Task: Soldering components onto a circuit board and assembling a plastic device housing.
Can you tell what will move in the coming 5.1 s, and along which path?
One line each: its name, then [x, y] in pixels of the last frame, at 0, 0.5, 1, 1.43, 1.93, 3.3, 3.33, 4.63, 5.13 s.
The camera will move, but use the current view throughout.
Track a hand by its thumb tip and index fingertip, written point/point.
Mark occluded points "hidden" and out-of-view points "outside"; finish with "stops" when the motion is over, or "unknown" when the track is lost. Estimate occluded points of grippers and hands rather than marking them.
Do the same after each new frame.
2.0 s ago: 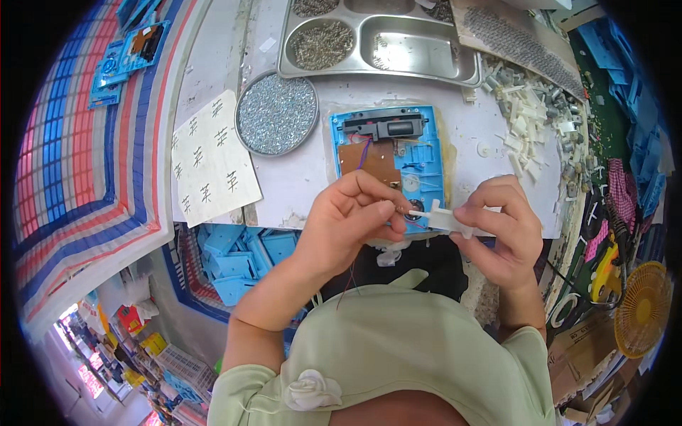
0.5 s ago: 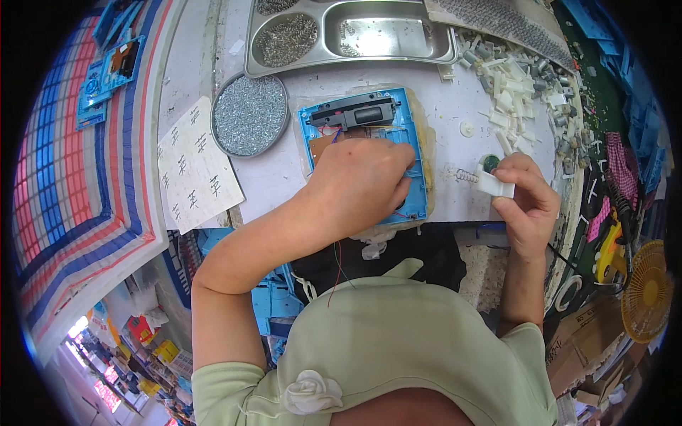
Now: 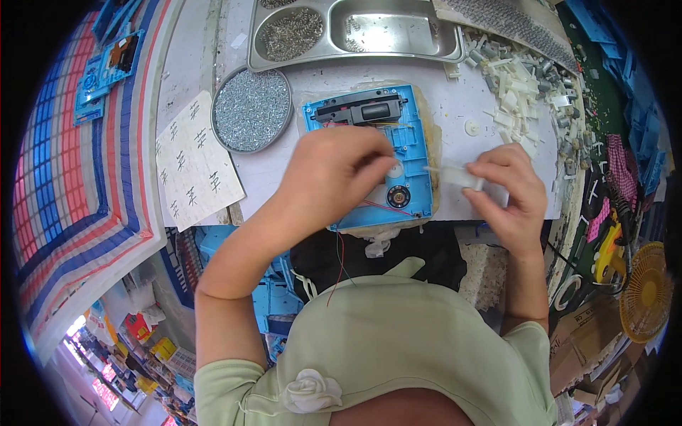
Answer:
white plastic slider piece: [458, 178] [408, 167] stops
small metal coil spring: [433, 169] [387, 167] hidden hidden hidden hidden hidden hidden hidden
small silver motor: hidden hidden hidden [557, 97] [499, 144] [509, 165] [507, 164] [433, 196] [425, 208]
small white plastic gear: hidden hidden hidden hidden hidden hidden hidden [424, 213] [410, 202]
left hand: [389, 162]/[386, 154] [382, 171]/[378, 164] [380, 180]/[377, 175] [385, 180]/[394, 148] [485, 141]/[479, 135] [524, 92]/[533, 81] [516, 108]/[526, 99] [417, 218]/[412, 196] [402, 216]/[399, 204]
right hand: [467, 193]/[471, 169] [432, 178]/[420, 157] [435, 182]/[429, 162] [550, 99]/[555, 84] [489, 157]/[505, 128] [510, 181]/[507, 154] [509, 181]/[506, 154] [432, 217]/[423, 173] [421, 219]/[419, 195]

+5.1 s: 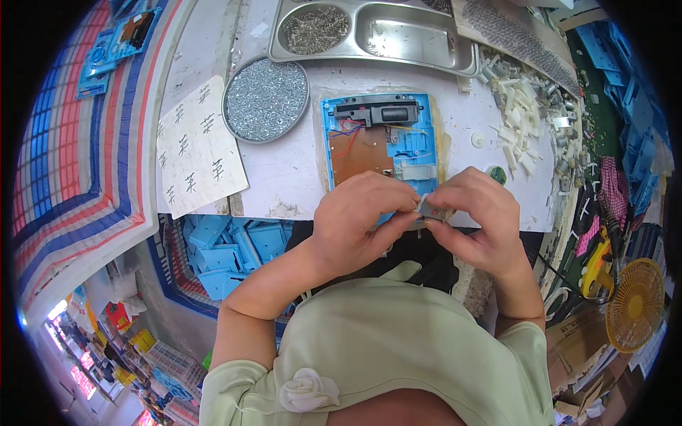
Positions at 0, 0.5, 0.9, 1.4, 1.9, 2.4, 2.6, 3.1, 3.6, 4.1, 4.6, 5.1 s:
small silver motor: [435, 210] [430, 220] [444, 205] [449, 155] [419, 141] stops
small white plastic gear: [421, 203] [415, 217] hidden hidden hidden hidden hidden hidden hidden hidden hidden hidden
black-handled soldering iron: [611, 226] [611, 226] [611, 226] [611, 226] [611, 226] [611, 226] [611, 226] [611, 226] [611, 226] [612, 228] [613, 230] [614, 257]
thin yellow wire: hidden hidden hidden hidden [407, 129] [407, 129] [400, 129] [375, 139] [398, 132] [416, 135] [417, 137] hidden
left hand: [411, 216]/[412, 204] [406, 215]/[406, 206] [400, 205]/[403, 183] [381, 190]/[395, 181] [378, 197]/[392, 184] [351, 149]/[341, 132] [362, 151]/[360, 142] [368, 174]/[373, 163] [343, 156]/[347, 139] [399, 140]/[404, 132] [408, 151]/[409, 143] [410, 145]/[410, 137]
right hand: [429, 221]/[431, 197] [428, 225]/[430, 209] [442, 215]/[446, 195] [455, 165]/[455, 142] [426, 153]/[425, 132] [430, 147]/[433, 125] [417, 146]/[418, 133] [388, 161]/[380, 150] [414, 146]/[415, 134] [428, 147]/[434, 138] [613, 250]/[609, 245] [616, 286]/[620, 273]

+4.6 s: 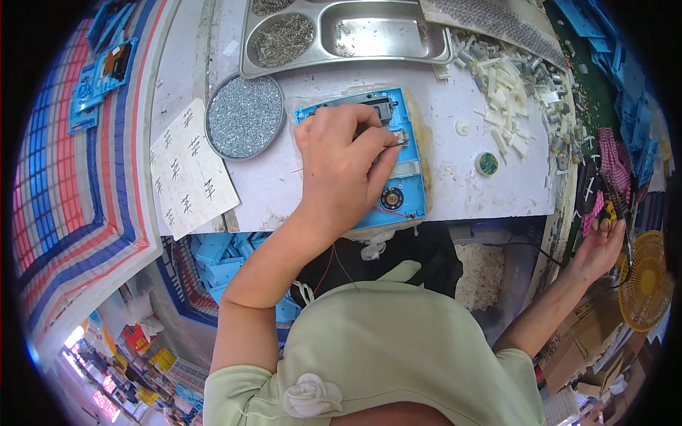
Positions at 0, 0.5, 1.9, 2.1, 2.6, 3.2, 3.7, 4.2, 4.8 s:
black-handled soldering iron: [617, 204] [621, 233] [456, 187] [456, 191] [473, 190] [487, 186] [484, 188] [474, 195] [466, 196]
right hand: [619, 225]/[615, 220] [626, 263]/[629, 248] [448, 209]/[461, 188] [449, 214]/[462, 195] [463, 214]/[479, 194] [470, 211]/[487, 192] [469, 211]/[484, 193] [457, 217]/[470, 199] [451, 219]/[463, 201]

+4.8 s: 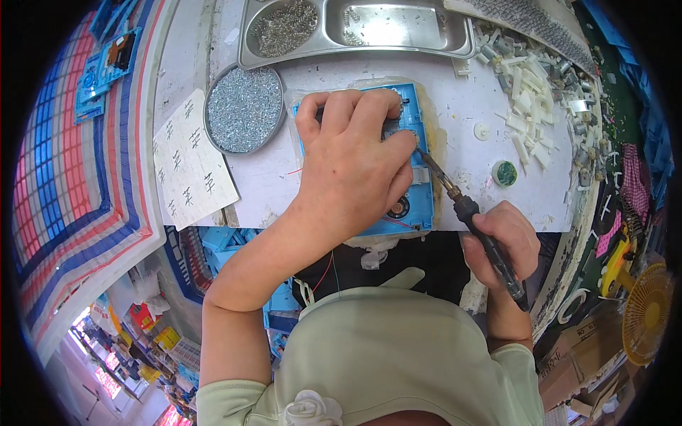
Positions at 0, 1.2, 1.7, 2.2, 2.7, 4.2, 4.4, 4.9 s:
black-handled soldering iron: [478, 227] [493, 223] [502, 211] [422, 103] [404, 108] [451, 199] stops
thin red wire: hidden hidden [335, 136] [363, 136] [358, 132] [349, 136] stops
left hand: [398, 160]/[398, 151] [380, 165]/[386, 135] [331, 158]/[329, 149] [367, 141]/[363, 134] [361, 141]/[361, 133] [358, 139]/[350, 134] stops
right hand: [461, 233]/[477, 216] [482, 229]/[497, 210] [489, 222]/[507, 201] [385, 139]/[404, 65] [379, 132]/[373, 75] [434, 199]/[435, 183] [437, 200]/[436, 188] [440, 202]/[440, 186]

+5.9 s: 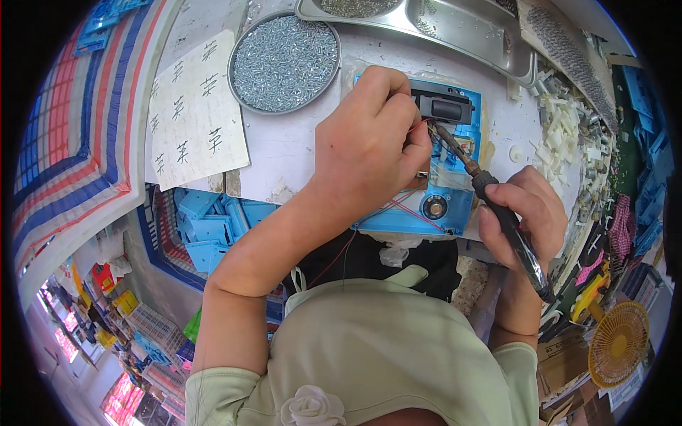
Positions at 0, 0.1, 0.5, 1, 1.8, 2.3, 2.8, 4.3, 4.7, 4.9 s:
black-handled soldering iron: [498, 208] [498, 208] [502, 215] [505, 217] [569, 218] [496, 158] [550, 202] [513, 251] [509, 248] [508, 247]
left hand: [411, 124]/[408, 122] [409, 123]/[408, 122] [413, 126]/[408, 125] [412, 124]/[407, 122] [442, 184]/[450, 175] [438, 171]/[435, 166] [431, 182]/[436, 173] [419, 191]/[424, 185] stops
right hand: [480, 204]/[492, 186] [480, 205]/[491, 186] [484, 211]/[498, 196] [486, 216]/[504, 201] [550, 250]/[577, 210] [462, 173]/[490, 123] [518, 212]/[554, 186] [506, 258]/[509, 234] [500, 256]/[503, 231] [498, 254]/[501, 231]

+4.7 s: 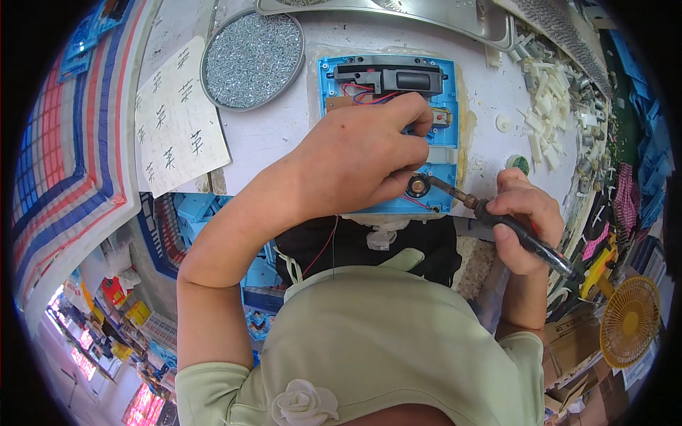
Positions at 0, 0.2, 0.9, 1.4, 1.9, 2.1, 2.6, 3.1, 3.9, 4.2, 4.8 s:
black-handled soldering iron: [502, 223] [500, 221] [518, 228] [512, 231] [507, 230] [507, 232] [513, 237] [571, 253] [629, 247] stops
left hand: [400, 169]/[405, 164] [400, 169]/[404, 164] [403, 170]/[406, 164] [405, 173]/[408, 167] [407, 172]/[409, 168] [407, 172]/[409, 168] [406, 171]/[411, 169] [394, 172]/[401, 164] [368, 172]/[391, 156] [377, 176]/[404, 159] [419, 150]/[433, 123]
right hand: [493, 232]/[494, 205] [491, 230]/[492, 205] [510, 241]/[516, 211] [502, 240]/[506, 212] [494, 237]/[498, 211] [494, 237]/[497, 215] [501, 243]/[507, 220] [571, 267]/[580, 243] [611, 265]/[612, 249] [491, 163]/[498, 156] [451, 120]/[465, 125]

